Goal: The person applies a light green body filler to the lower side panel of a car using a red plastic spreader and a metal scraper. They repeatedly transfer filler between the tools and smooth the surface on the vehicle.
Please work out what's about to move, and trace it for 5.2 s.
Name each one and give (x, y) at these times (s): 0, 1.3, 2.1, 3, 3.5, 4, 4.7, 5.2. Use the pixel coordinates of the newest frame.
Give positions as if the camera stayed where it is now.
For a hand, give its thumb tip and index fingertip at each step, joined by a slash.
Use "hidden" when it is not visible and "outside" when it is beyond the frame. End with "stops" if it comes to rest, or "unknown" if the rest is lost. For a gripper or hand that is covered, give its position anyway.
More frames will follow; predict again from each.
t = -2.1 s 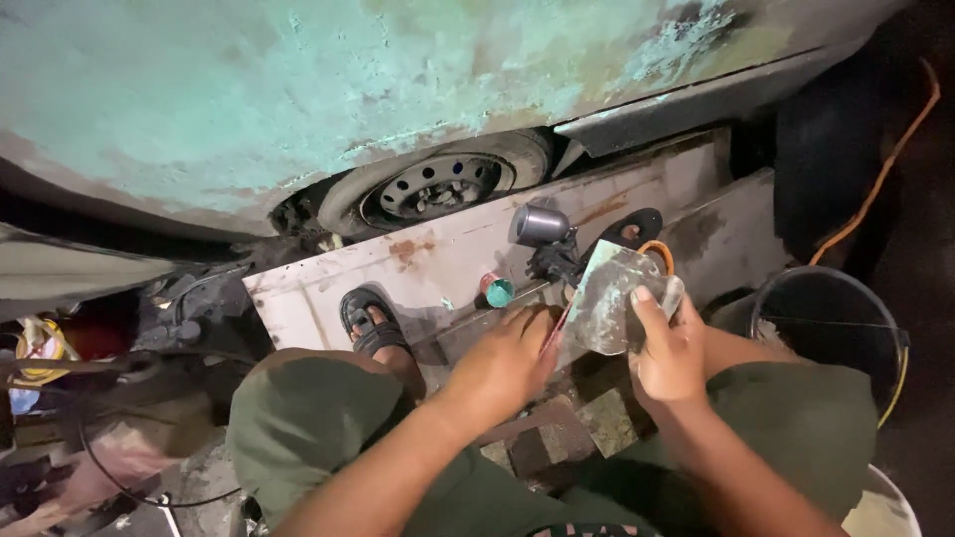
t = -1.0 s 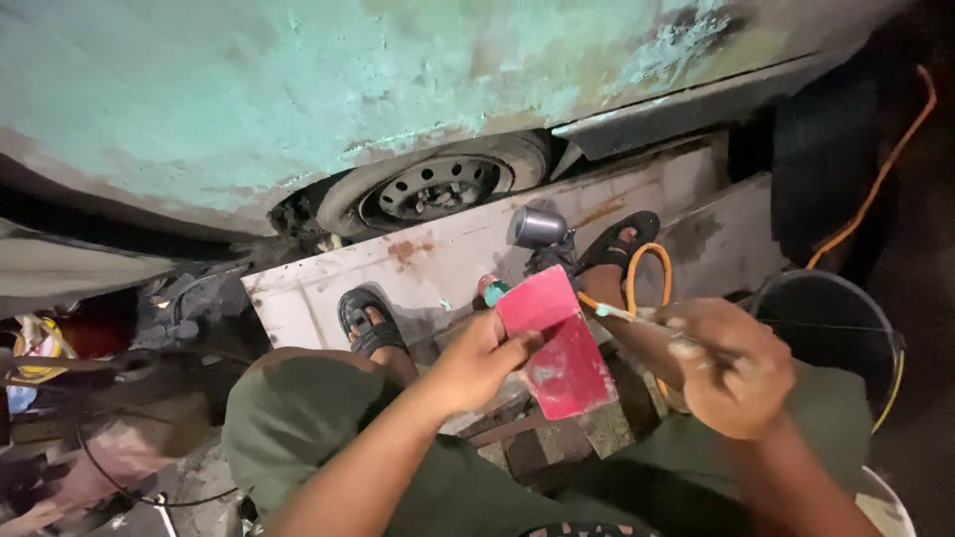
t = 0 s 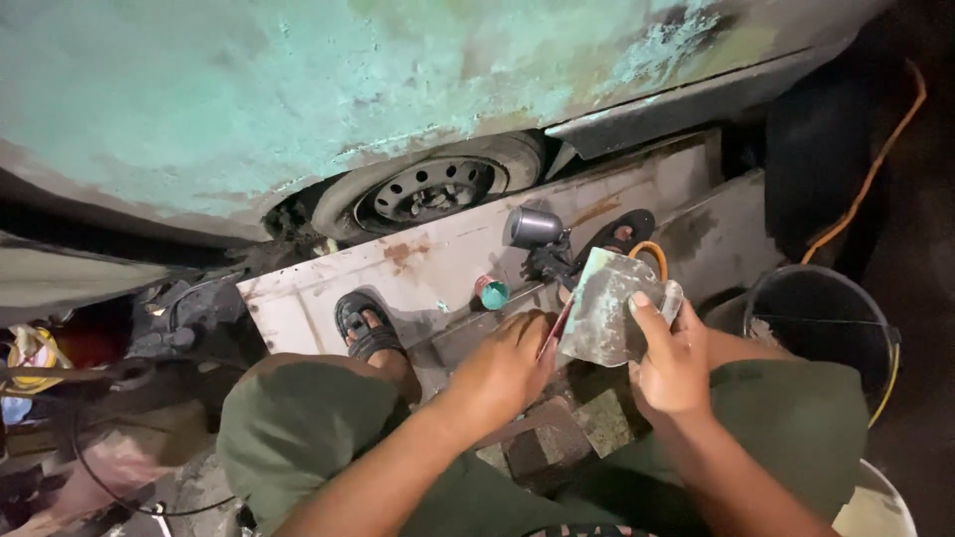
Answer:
red plastic spreader: (558, 325) (532, 318) (565, 322) (549, 300) (565, 339) (518, 256) (516, 232) (522, 226)
metal scraper: (615, 309) (645, 322) (612, 297) (646, 300) (648, 289) (676, 168) (657, 92) (670, 92)
left hand: (548, 355)/(545, 323) (520, 330)/(523, 327) (544, 349)/(551, 320) (542, 321)/(529, 306) (553, 358)/(555, 336) (502, 273)/(504, 260) (507, 239)/(521, 244) (512, 229)/(526, 226)
right hand: (622, 301)/(629, 300) (660, 318)/(671, 321) (622, 296)/(627, 306) (659, 288)/(664, 291) (659, 277)/(665, 276) (697, 179)/(700, 189) (668, 98)/(671, 107) (678, 99)/(676, 101)

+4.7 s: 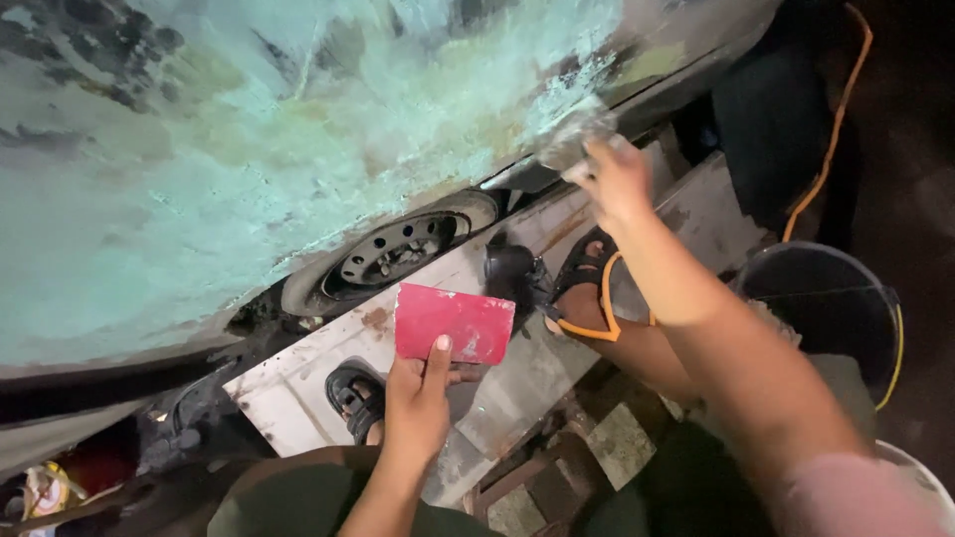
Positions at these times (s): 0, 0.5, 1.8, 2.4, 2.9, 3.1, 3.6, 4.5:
red plastic spreader: (454, 324) (463, 311) (582, 25) (585, 108) (561, 117) (556, 123) (559, 177) (603, 68)
metal scraper: (576, 137) (589, 135) (691, 253) (682, 248) (684, 245) (689, 249) (688, 237) (693, 250)
left hand: (442, 337)/(464, 332) (450, 320)/(469, 307) (547, 59)/(565, 61) (557, 138)/(556, 132) (569, 128)/(569, 135) (566, 143)/(570, 139) (559, 170)/(536, 167) (584, 81)/(554, 92)
right hand: (588, 142)/(595, 147) (596, 142)/(598, 141) (710, 257)/(714, 266) (701, 249)/(704, 267) (705, 251)/(706, 264) (710, 250)/(708, 259) (707, 240)/(715, 254) (716, 253)/(716, 260)

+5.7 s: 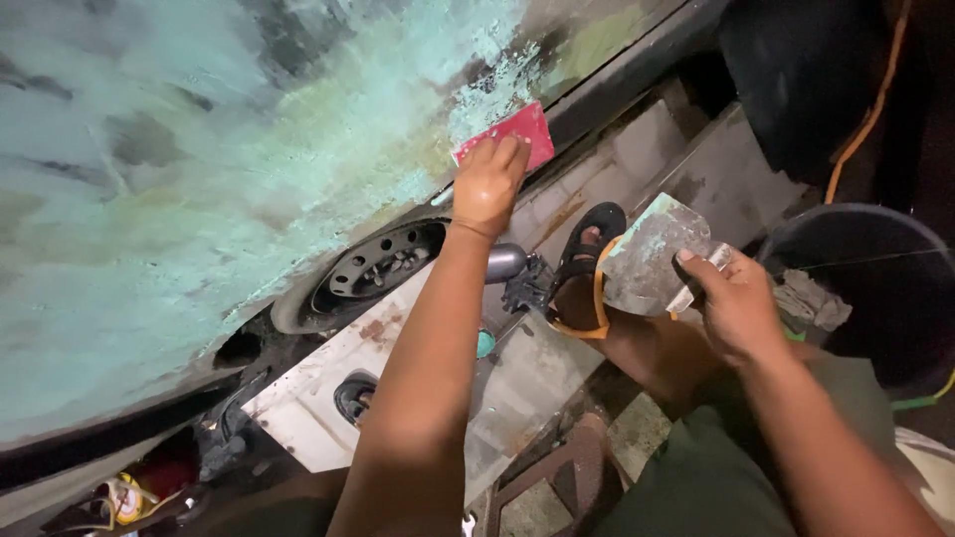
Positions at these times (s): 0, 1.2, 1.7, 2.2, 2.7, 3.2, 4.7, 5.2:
red plastic spreader: (507, 139) (500, 139) (494, 92) (530, 97) (504, 141) (492, 198) outside (350, 511)
metal scraper: (660, 255) (659, 262) (662, 263) (657, 264) (659, 258) (655, 276) (423, 505) (511, 444)
left hand: (508, 160)/(525, 146) (484, 142)/(485, 141) (483, 135)/(476, 121) (483, 138)/(510, 129) (507, 166)/(526, 146) (493, 220)/(491, 199) outside outside/(332, 507)
right hand: (683, 254)/(725, 279) (679, 258)/(700, 280) (679, 264)/(704, 260) (675, 262)/(682, 274) (680, 257)/(703, 250) (660, 273)/(665, 278) outside/(441, 514) (542, 472)/(525, 459)

